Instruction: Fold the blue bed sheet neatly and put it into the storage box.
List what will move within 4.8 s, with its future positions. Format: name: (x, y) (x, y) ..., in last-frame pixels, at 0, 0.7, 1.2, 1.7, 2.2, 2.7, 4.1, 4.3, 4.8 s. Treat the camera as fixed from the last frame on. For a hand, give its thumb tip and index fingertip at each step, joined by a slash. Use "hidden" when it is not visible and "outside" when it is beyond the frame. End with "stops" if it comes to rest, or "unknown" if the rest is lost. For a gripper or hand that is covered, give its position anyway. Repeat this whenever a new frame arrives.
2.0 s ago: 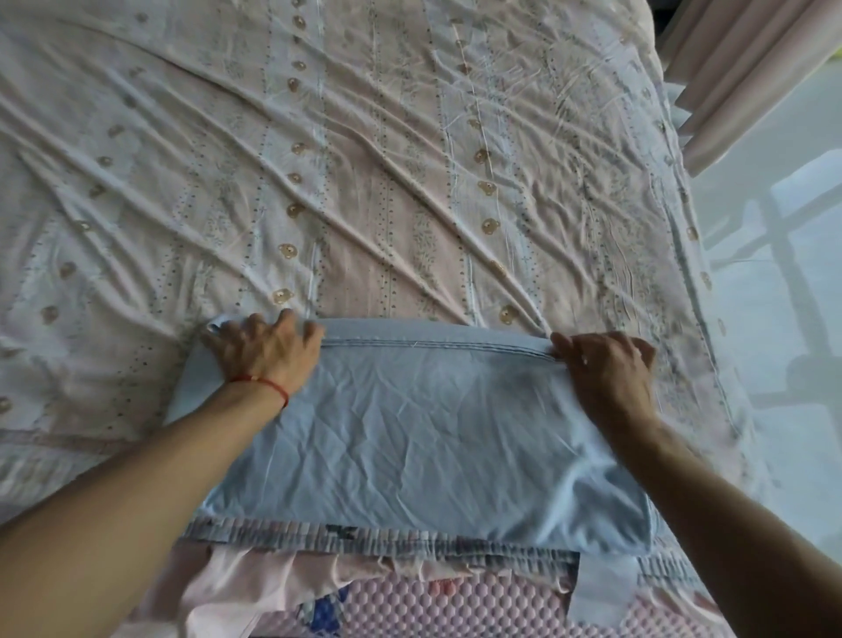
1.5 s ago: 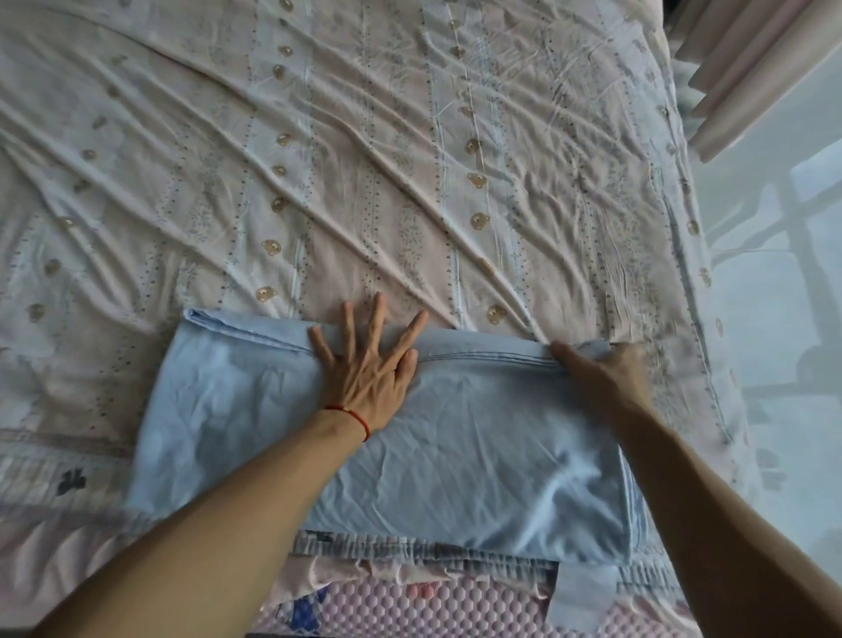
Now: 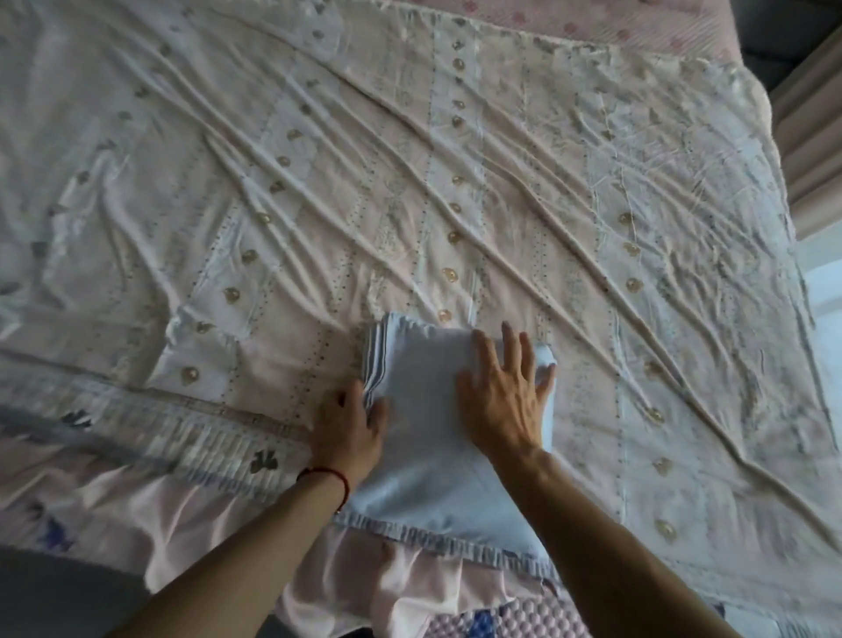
blue bed sheet: (450, 434) (464, 421) (468, 436) hidden hidden outside outside outside hidden
left hand: (384, 394)/(364, 404) (408, 402)/(377, 398) (402, 407)/(366, 415) unknown
right hand: (463, 370)/(477, 332) (476, 385)/(495, 344) (507, 445)/(524, 443) unknown

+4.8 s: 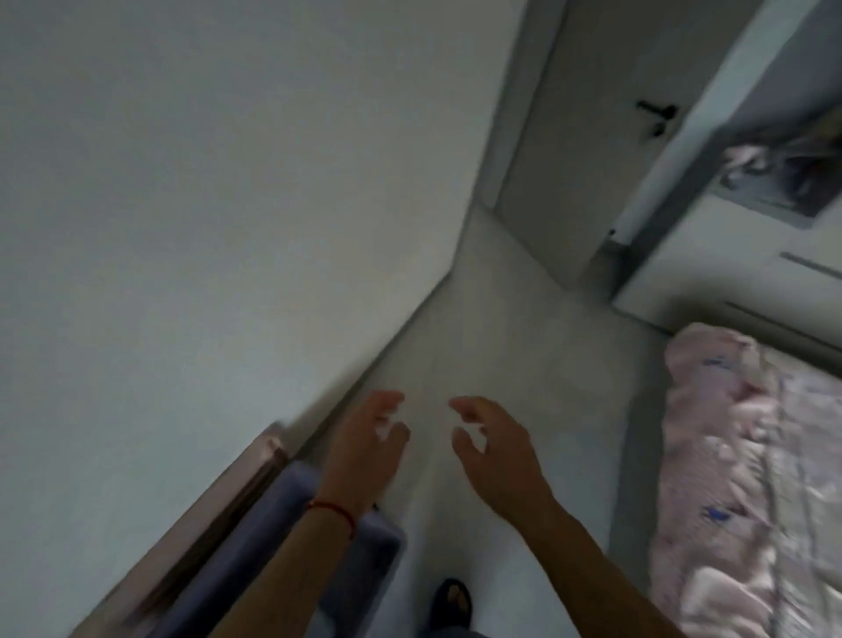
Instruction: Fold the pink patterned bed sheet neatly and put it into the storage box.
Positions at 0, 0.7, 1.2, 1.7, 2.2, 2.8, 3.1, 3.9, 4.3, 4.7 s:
pink patterned bed sheet: (805, 513) (805, 513) (805, 513) (805, 513) (805, 513) (805, 513) (805, 513) (805, 513) (805, 513) outside
left hand: (397, 430)/(405, 404) (810, 302)/(823, 281) (820, 238)/(839, 228) outside outside outside outside outside outside outside/(833, 384)
right hand: (455, 429)/(450, 403) (837, 335)/(836, 319) outside outside outside outside outside outside (822, 364)/(799, 368) (788, 358)/(785, 352)

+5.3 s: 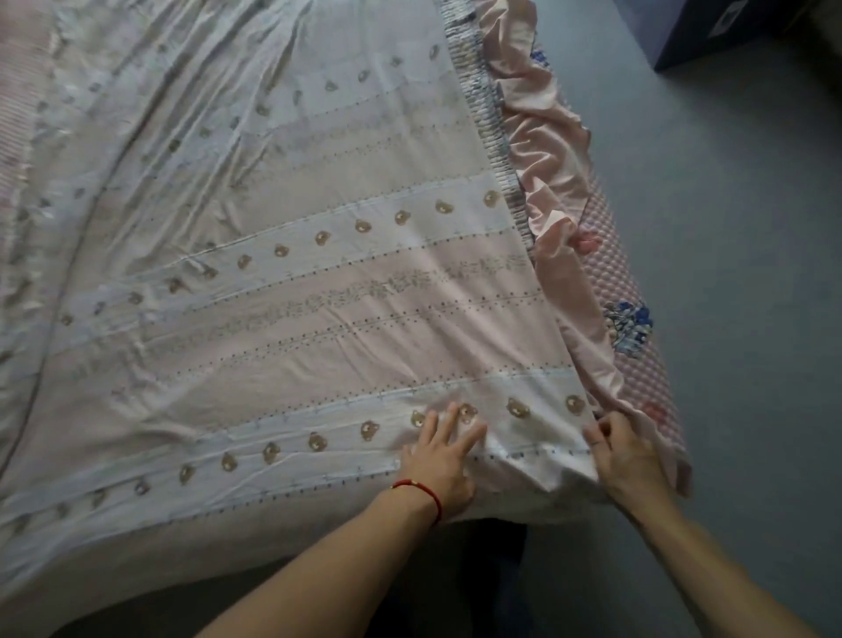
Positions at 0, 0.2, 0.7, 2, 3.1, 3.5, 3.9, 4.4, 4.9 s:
pink patterned bed sheet: (263, 210) (283, 228) (269, 204) (269, 204) (280, 223) (307, 238) (308, 257) (270, 195) (270, 195)
left hand: (461, 475)/(484, 419) (458, 491)/(483, 435) (356, 543)/(371, 480) outside/(34, 433) (525, 482)/(515, 425) (574, 521)/(577, 440) (567, 554)/(570, 489) (342, 580)/(336, 509) outside/(6, 574)
right hand: (587, 428)/(599, 442) (607, 447)/(618, 460) (521, 497)/(487, 439) (221, 556)/(251, 513) (604, 411)/(612, 422) (637, 452)/(635, 475) (658, 468)/(663, 484) (557, 505)/(554, 480) (82, 568)/(105, 530)

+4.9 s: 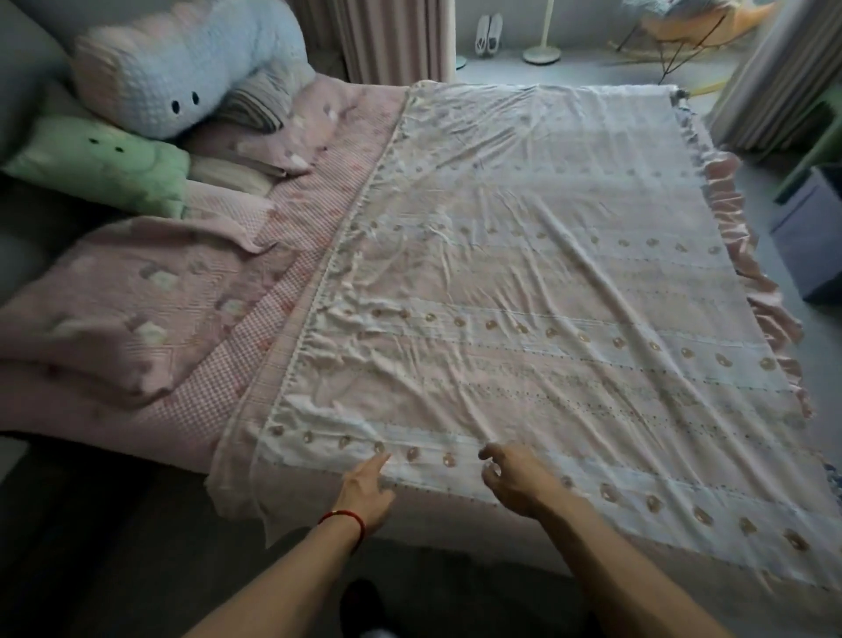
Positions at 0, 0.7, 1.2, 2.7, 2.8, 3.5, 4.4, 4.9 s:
pink patterned bed sheet: (539, 270) (470, 315) (481, 316) (566, 295) (579, 294) (492, 253) stops
left hand: (385, 495)/(386, 453) (284, 443)/(264, 428) (258, 456)/(256, 464) (686, 612)/(690, 595) (667, 580)/(671, 572) outside outside outside
right hand: (485, 468)/(479, 452) (361, 472)/(360, 447) (329, 479)/(330, 470) (709, 533)/(717, 550) (743, 547)/(758, 563) outside outside outside

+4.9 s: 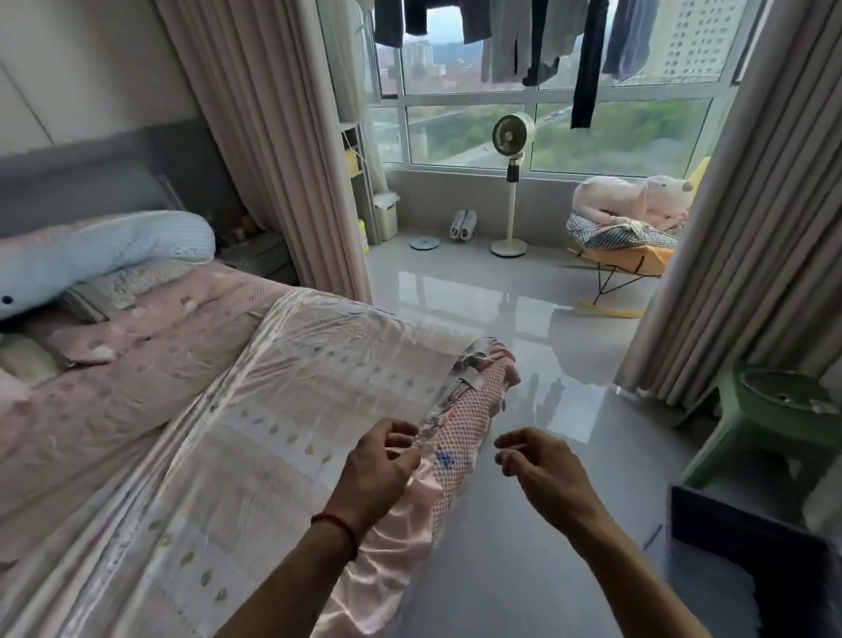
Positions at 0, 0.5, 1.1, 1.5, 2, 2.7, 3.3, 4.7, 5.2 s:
pink patterned bed sheet: (250, 460) (250, 460) (250, 460) (250, 460) (250, 460) (297, 324) (297, 326) (355, 343) (350, 346)
left hand: (412, 448)/(417, 429) (467, 308)/(465, 299) (469, 241)/(450, 232) (423, 246)/(401, 236) (356, 271)/(336, 271) (321, 311)/(296, 324) (322, 314)/(297, 327) (394, 332)/(390, 342) (385, 346)/(387, 347)
right hand: (497, 454)/(493, 449) (524, 306)/(516, 303) (501, 234)/(494, 236) (442, 233)/(438, 235) (366, 257)/(363, 261) (290, 297)/(285, 299) (291, 285)/(289, 287) (426, 307)/(418, 304) (411, 316)/(413, 326)

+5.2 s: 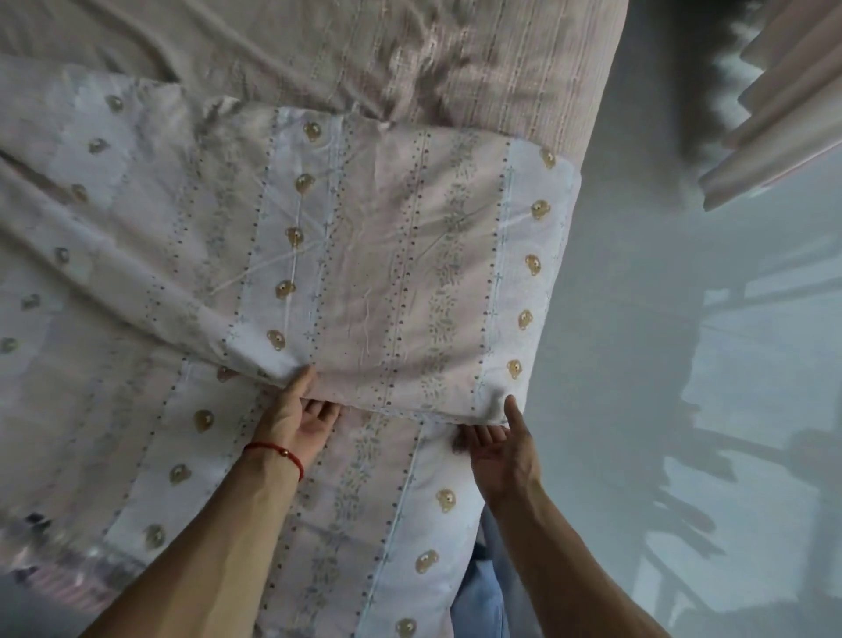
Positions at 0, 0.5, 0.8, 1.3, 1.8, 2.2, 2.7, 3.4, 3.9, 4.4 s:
pink patterned bed sheet: (263, 276) (258, 285) (273, 285) (275, 338) (251, 418) (251, 417) (253, 421) (266, 442) (252, 427) (176, 403)
left hand: (318, 364)/(325, 367) (342, 371)/(301, 354) (357, 364)/(334, 373) (326, 387)/(304, 377) (280, 556)/(279, 555) (279, 559)/(284, 558) (286, 570)/(288, 565) (294, 573)/(288, 579) (295, 571)/(291, 559) (195, 491)/(219, 489)
right hand: (497, 398)/(482, 401) (495, 401)/(491, 424) (491, 396)/(483, 415) (517, 434)/(504, 454) (448, 609)/(453, 621) (449, 612)/(437, 627) (454, 574)/(450, 599) (481, 634)/(484, 613) outside/(515, 636) (330, 590)/(363, 550)

